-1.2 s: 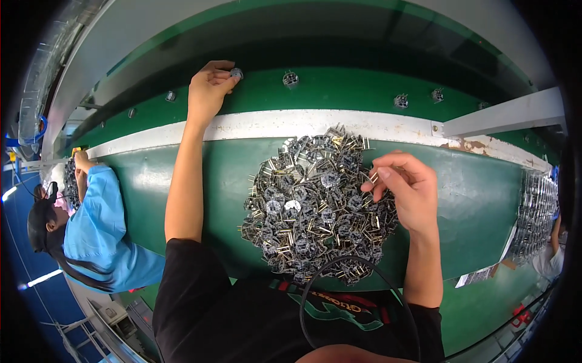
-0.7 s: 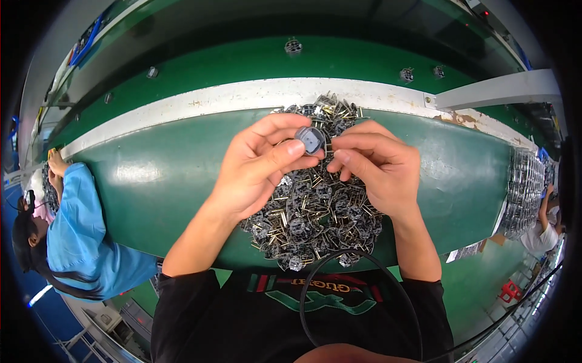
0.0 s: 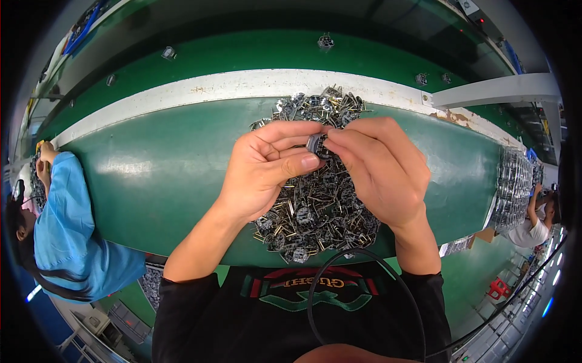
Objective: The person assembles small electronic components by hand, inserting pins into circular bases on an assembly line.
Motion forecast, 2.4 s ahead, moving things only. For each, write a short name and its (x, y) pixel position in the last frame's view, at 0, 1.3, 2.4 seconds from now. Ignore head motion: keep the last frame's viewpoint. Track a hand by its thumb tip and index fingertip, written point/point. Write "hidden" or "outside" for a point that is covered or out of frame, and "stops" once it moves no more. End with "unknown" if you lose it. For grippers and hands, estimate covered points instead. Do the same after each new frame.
round gray plastic base: (316, 144) (205, 42) (153, 56)
left hand: (310, 161)/(316, 124) (210, 47)/(207, 32) (307, 152)/(308, 98)
right hand: (337, 146)/(339, 130) (370, 115)/(369, 106) (321, 138)/(317, 128)

